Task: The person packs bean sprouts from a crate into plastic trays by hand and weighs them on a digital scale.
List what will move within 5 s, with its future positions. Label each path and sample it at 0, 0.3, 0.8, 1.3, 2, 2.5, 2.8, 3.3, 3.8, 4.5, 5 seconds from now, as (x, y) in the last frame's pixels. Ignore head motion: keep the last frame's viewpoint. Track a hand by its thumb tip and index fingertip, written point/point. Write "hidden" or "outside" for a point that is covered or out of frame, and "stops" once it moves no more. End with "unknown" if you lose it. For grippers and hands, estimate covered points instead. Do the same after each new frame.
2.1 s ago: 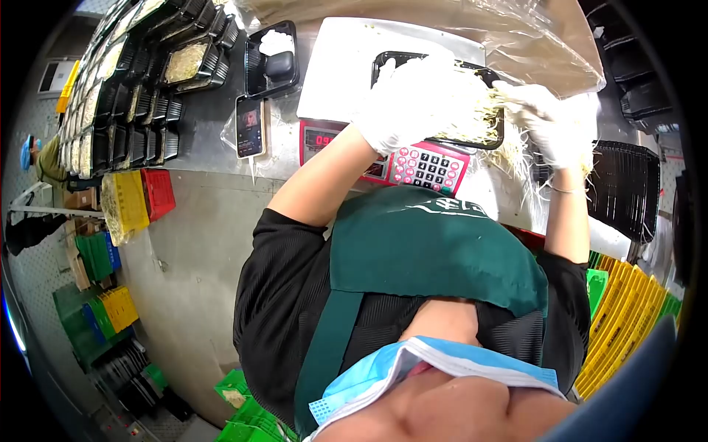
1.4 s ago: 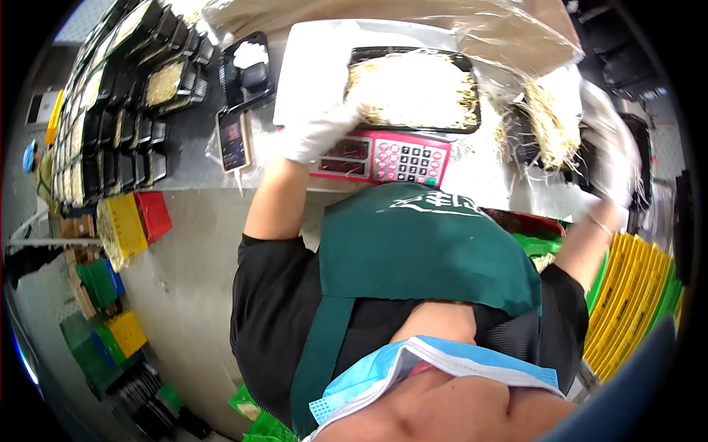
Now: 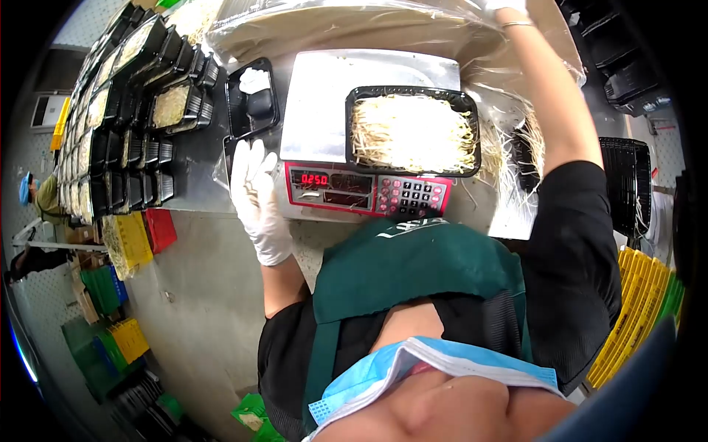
black plastic tray of bean sprouts: (413, 130) (413, 130) (413, 131) (414, 131) (411, 126) (407, 128) (403, 124) (407, 111) (400, 103) (162, 97) (164, 100)
black plastic tray of bean sprouts: (529, 149) (529, 149) (529, 149) (529, 149) (529, 149) (529, 149) (529, 149) (529, 149) (529, 149) (529, 149) (560, 159)
clear plastic lid: hidden (346, 159) (412, 135) (412, 133) (409, 129) (407, 132) (403, 127) (407, 114) (399, 104) (159, 94) (158, 98)
left hand: (264, 170)/(243, 145) (255, 119)/(275, 92) (373, 95)/(376, 78) (363, 91)/(357, 74) (370, 143)/(373, 131) (383, 147)/(388, 148) (418, 173)/(426, 168) (334, 92)/(338, 90) (344, 160)/(359, 151) (162, 97)/(169, 95) (226, 118)/(236, 117)
right hand: outside (447, 200)/(428, 114) (483, 89)/(479, 80) (463, 93)/(456, 97) (447, 71)/(458, 81) (429, 49)/(437, 71) (438, 80)/(448, 92) (443, 154)/(454, 158) (364, 70)/(375, 42) (544, 206)/(552, 197) (539, 179)/(542, 179)

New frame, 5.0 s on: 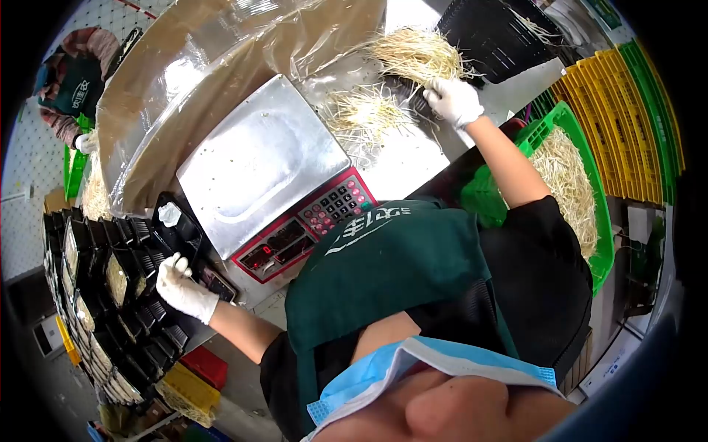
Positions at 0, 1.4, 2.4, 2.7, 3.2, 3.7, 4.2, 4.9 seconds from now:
black plastic tray of bean sprouts: (418, 62) (434, 60) (280, 154) (275, 158) (291, 148) (277, 162) (289, 142) (290, 142)
left hand: (162, 265)/(170, 258) (409, 71)/outside (281, 179)/(249, 113) (258, 163)/(230, 134) (262, 163)/(242, 133) (250, 228)/(219, 211) (302, 144)/(290, 117) (316, 153)/(289, 115)
right hand: (426, 93)/(430, 90) (444, 99)/(445, 99) (332, 158)/(338, 129) (286, 169)/(236, 136) (297, 166)/(257, 122) (326, 167)/(292, 86) (315, 139)/(267, 110) (415, 58)/(398, 47)

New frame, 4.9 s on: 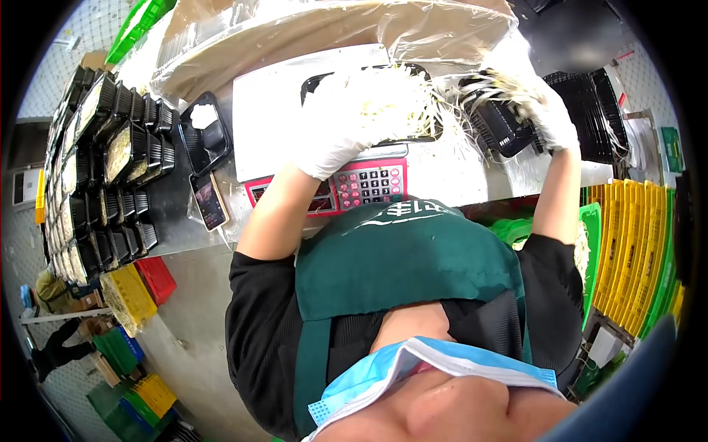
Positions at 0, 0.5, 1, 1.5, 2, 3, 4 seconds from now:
black plastic tray of bean sprouts: (374, 105) (365, 112) (372, 107) (368, 114) (365, 116) (365, 112) (356, 101)
left hand: (397, 128)/(390, 82) (270, 131)/(247, 113) (399, 128)/(394, 88) (385, 137)/(382, 91) (221, 129)/(213, 112) (372, 136)/(358, 95) (376, 151)/(343, 67)
right hand: (509, 100)/(500, 83) (466, 112)/(461, 74) (398, 110)/(380, 73) (483, 92)/(477, 78) (515, 116)/(514, 94) (370, 131)/(370, 72) outside

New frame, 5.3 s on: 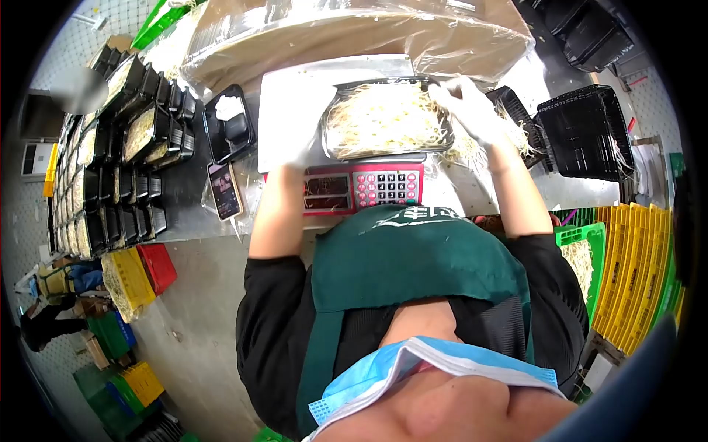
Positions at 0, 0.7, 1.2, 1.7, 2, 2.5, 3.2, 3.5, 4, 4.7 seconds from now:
black plastic tray of bean sprouts: (387, 118) (382, 125) (220, 133) (120, 135) (119, 135) hidden hidden hidden hidden hidden
clear plastic lid: (387, 118) (384, 125) (218, 134) (118, 134) (117, 133) hidden hidden hidden hidden hidden
left hand: (320, 103)/(314, 89) (387, 161)/(405, 180) (209, 151)/(218, 147) (109, 156)/(124, 149) (168, 118)/(169, 114) (245, 137)/(239, 115) (524, 307)/(542, 284) (518, 302)/(545, 286) (514, 327)/(537, 307) (510, 352)/(521, 340)
right hand: (435, 98)/(439, 96) (348, 71)/(367, 49) (421, 94)/(420, 68) (495, 163)/(498, 149) (502, 191)/(509, 178) (504, 277)/(509, 261) (524, 310)/(551, 299) (527, 301)/(546, 295) (524, 316)/(537, 303) (510, 359)/(524, 334)

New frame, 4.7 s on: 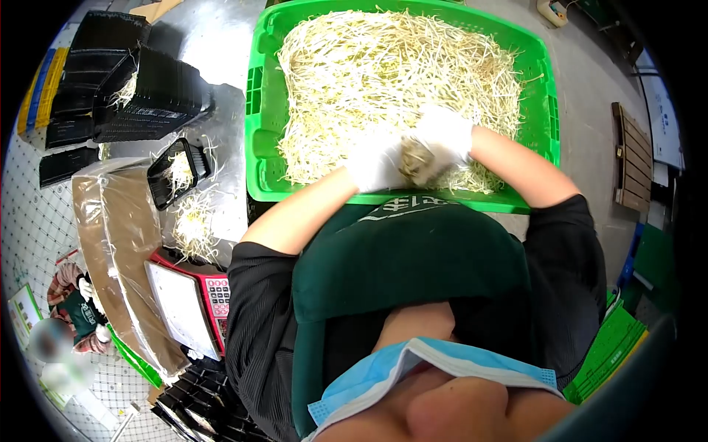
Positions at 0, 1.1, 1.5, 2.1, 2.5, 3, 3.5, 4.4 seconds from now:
left hand: (414, 179)/(407, 151) (381, 108)/(374, 58) (382, 106)/(389, 76) (389, 103)/(383, 64) (439, 138)/(439, 74) (439, 116)/(443, 76) (410, 133)/(438, 116) (416, 99)/(393, 48)
right hand: (429, 178)/(405, 140) (409, 83)/(411, 61) (429, 112)/(415, 74) (448, 107)/(431, 65) (475, 161)/(487, 97) (483, 117)/(492, 69) (446, 91)/(439, 42) (426, 72)/(409, 68)

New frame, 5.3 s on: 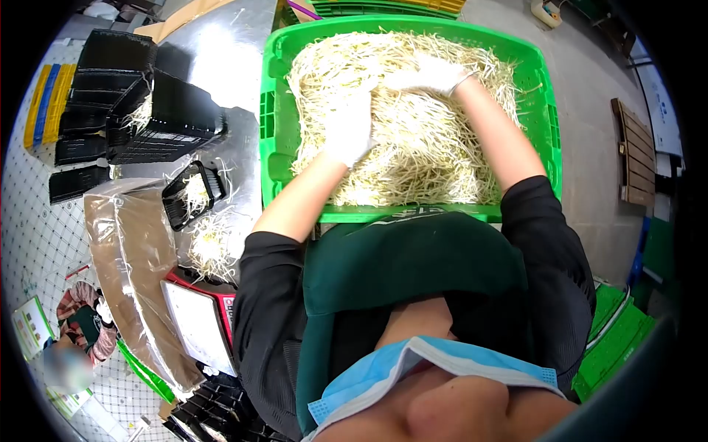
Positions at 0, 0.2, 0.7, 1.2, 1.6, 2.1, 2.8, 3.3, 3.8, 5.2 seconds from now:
black plastic tray: (193, 193) (193, 193) (193, 193) (191, 185) (167, 205) (242, 177) (182, 335) (175, 332) (173, 328) (192, 325)
empty black plastic tray: hidden hidden hidden hidden (181, 214) (181, 214) (181, 214) (181, 214) (175, 187) (152, 275)
handful of bean sprouts: hidden (380, 112) (397, 100) (412, 94) (424, 100) (376, 103) (178, 323) (168, 326) (172, 324) (188, 325)
left hand: (383, 130)/(374, 83) (376, 120)/(366, 87) (175, 210)/(168, 211) (162, 209)/(160, 211) (146, 237)/(148, 242) (202, 212)/(196, 201) (185, 353)/(180, 349) (178, 335)/(166, 332) (174, 328)/(161, 328) (188, 336)/(179, 332)
right hand: (393, 101)/(402, 63) (378, 129)/(388, 70) (395, 118)/(399, 75) (399, 116)/(410, 68) (407, 104)/(407, 70) (386, 108)/(334, 70) (191, 349)/(174, 343) (173, 323)/(149, 323) (194, 195)/(196, 190) (177, 311)/(176, 309)

